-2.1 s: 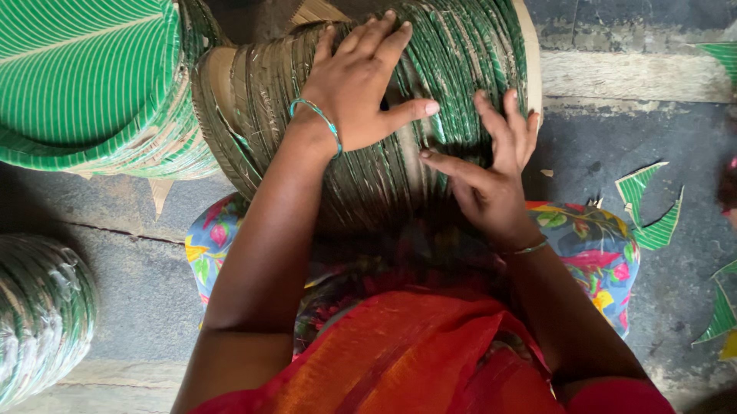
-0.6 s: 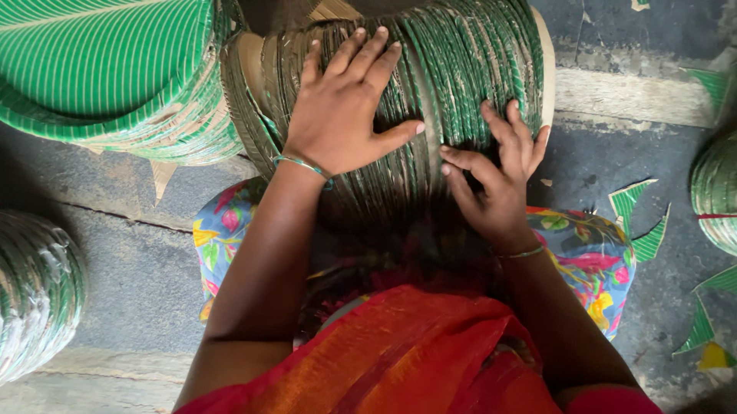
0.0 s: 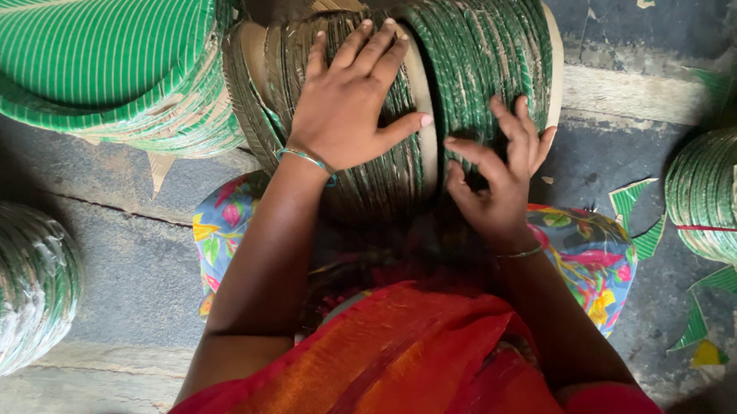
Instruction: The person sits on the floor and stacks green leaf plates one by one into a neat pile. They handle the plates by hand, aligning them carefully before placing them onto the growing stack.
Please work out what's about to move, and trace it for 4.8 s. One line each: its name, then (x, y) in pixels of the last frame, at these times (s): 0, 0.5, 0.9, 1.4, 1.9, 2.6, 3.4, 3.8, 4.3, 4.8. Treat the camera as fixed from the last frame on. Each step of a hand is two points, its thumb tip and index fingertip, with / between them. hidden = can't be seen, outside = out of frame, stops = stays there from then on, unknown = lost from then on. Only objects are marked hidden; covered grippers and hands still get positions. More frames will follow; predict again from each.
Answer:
stack of green leaf plates: (489, 90) (489, 87) (492, 88) (492, 90) (532, 76) (620, 96) (599, 2) stops
stack of green leaf plates: (332, 117) (332, 118) (332, 118) (334, 118) (337, 113) (376, 104) (356, 96) (365, 101) (367, 99) (366, 94)
left hand: (423, 118)/(397, 37) (415, 112)/(400, 37) (417, 109)/(401, 25) (420, 112)/(400, 24) (409, 95)/(404, 53) (422, 118)/(437, 65) (415, 82)/(428, 38) (437, 80)/(416, 14) (427, 69)/(429, 10) (409, 76)/(382, 11)
right hand: (456, 168)/(449, 150) (427, 175)/(439, 161) (424, 174)/(443, 161) (423, 174)/(443, 160) (458, 145)/(483, 126) (669, 151)/(703, 139) (456, 135)/(483, 71) (452, 154)/(477, 88) (440, 151)/(469, 84) (407, 169)/(453, 79)

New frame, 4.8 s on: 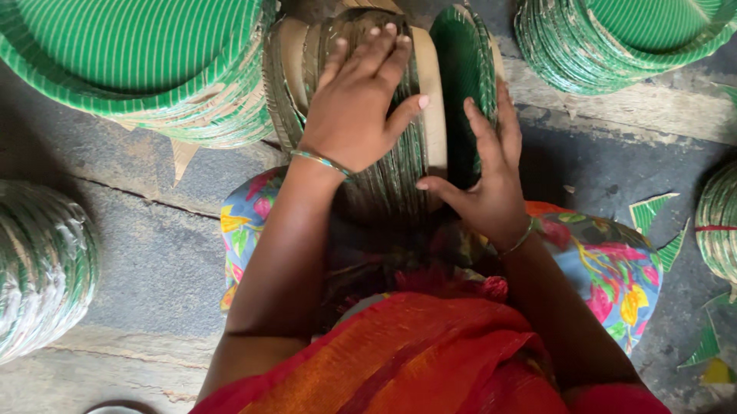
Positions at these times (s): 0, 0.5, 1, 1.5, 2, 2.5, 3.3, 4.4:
stack of green leaf plates: (383, 113) (382, 114) (385, 113) (381, 115) (387, 110) (398, 110) (409, 105) (412, 100)
left hand: (427, 98)/(404, 34) (421, 108)/(407, 40) (418, 107)/(403, 42) (425, 110)/(404, 38) (392, 101)/(364, 38) (420, 165)/(307, 94) (422, 161)/(329, 86) (401, 152)/(341, 91)
right hand: (419, 186)/(470, 103) (479, 155)/(471, 115) (475, 158)/(482, 111) (441, 166)/(445, 124) (424, 174)/(440, 131) (458, 166)/(444, 139) (458, 157)/(452, 145) (405, 187)/(449, 133)

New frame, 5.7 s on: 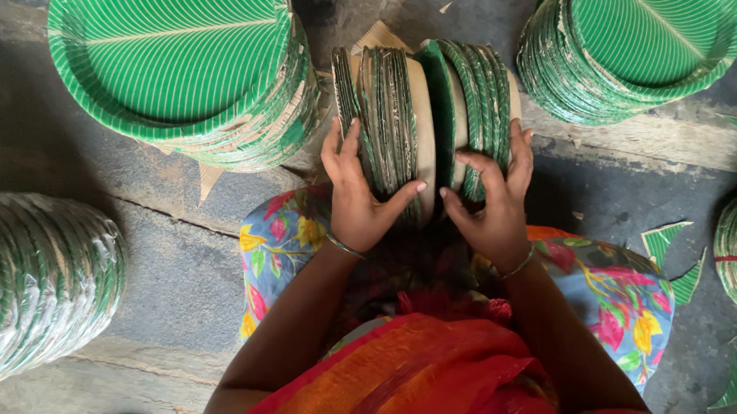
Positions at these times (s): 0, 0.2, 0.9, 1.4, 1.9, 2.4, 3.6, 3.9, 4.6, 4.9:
left hand: (421, 186)/(352, 121) (425, 192)/(351, 122) (423, 188)/(353, 122) (421, 187)/(358, 121) (418, 180)/(356, 120) (394, 159)/(356, 117) (396, 162)/(364, 116) (395, 164)/(371, 115) stops
right hand: (446, 192)/(461, 158) (451, 192)/(462, 161) (440, 192)/(455, 160) (415, 206)/(452, 155) (427, 200)/(449, 156) (464, 195)/(425, 176) (409, 201)/(444, 165) stops

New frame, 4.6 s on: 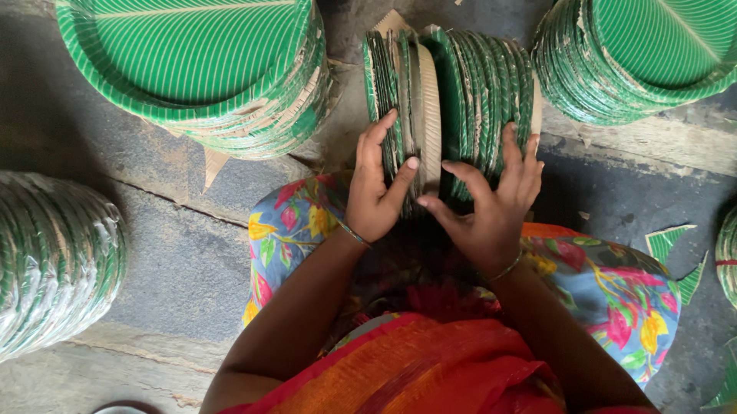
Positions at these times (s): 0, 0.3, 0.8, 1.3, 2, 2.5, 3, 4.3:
right hand: (422, 199)/(451, 165) (417, 197)/(452, 163) (424, 194)/(452, 163) (435, 191)/(449, 162) (423, 197)/(450, 163) (439, 191)/(452, 163) (428, 192)/(441, 181) (428, 188)/(436, 168)

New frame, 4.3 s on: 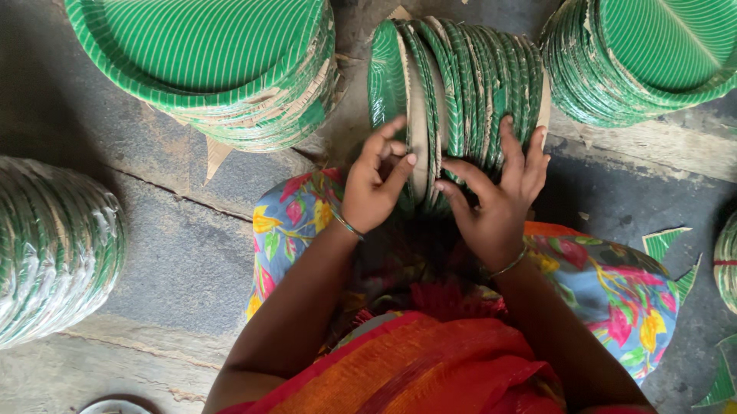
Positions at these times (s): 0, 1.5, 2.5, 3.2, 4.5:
stack of green leaf plates: (457, 112) (465, 112) (468, 113) (525, 123) hidden
tall stack of green leaf plates: (205, 63) (205, 63) (205, 63) (205, 63) outside
left hand: (413, 160)/(402, 120) (418, 169)/(411, 132) (414, 145)/(427, 132) (517, 103)/(463, 68) (299, 36)/outside
right hand: (437, 184)/(447, 165) (436, 188)/(451, 174) (436, 188)/(450, 174) (545, 159)/(523, 146) (438, 94)/(430, 91)

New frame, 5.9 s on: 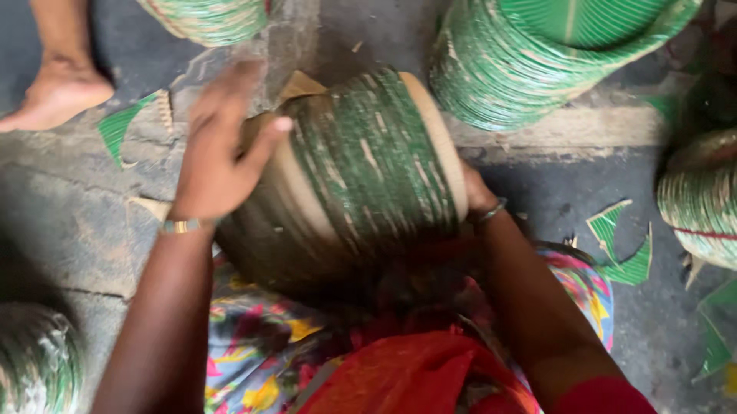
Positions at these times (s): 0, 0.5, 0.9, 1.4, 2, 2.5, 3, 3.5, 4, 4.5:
tall stack of green leaf plates: (340, 184) (363, 154) (363, 149) (381, 145) (374, 154) (372, 155) (380, 152) (376, 151) (336, 150) (385, 135)
small bunch of green leaf plates: hidden hidden (455, 125) (468, 107) (461, 117) (456, 116) (473, 113) (471, 111) (535, 106) outside
left hand: (285, 126)/(261, 69) (418, 169)/(427, 97) (428, 178)/(439, 107) (428, 180)/(427, 101) (426, 183)/(429, 104) (427, 182)/(430, 103) (429, 177)/(426, 103) (428, 177)/(429, 105) (426, 152)/(409, 109) (433, 142)/(432, 77)
right hand: (447, 158)/(432, 149) (470, 181)/(476, 113) (470, 183)/(474, 121) (456, 191)/(476, 118) (490, 161)/(487, 123) (483, 166)/(479, 126) (470, 179)/(480, 132) (470, 184)/(481, 132) (628, 128)/(649, 71) (627, 7)/outside

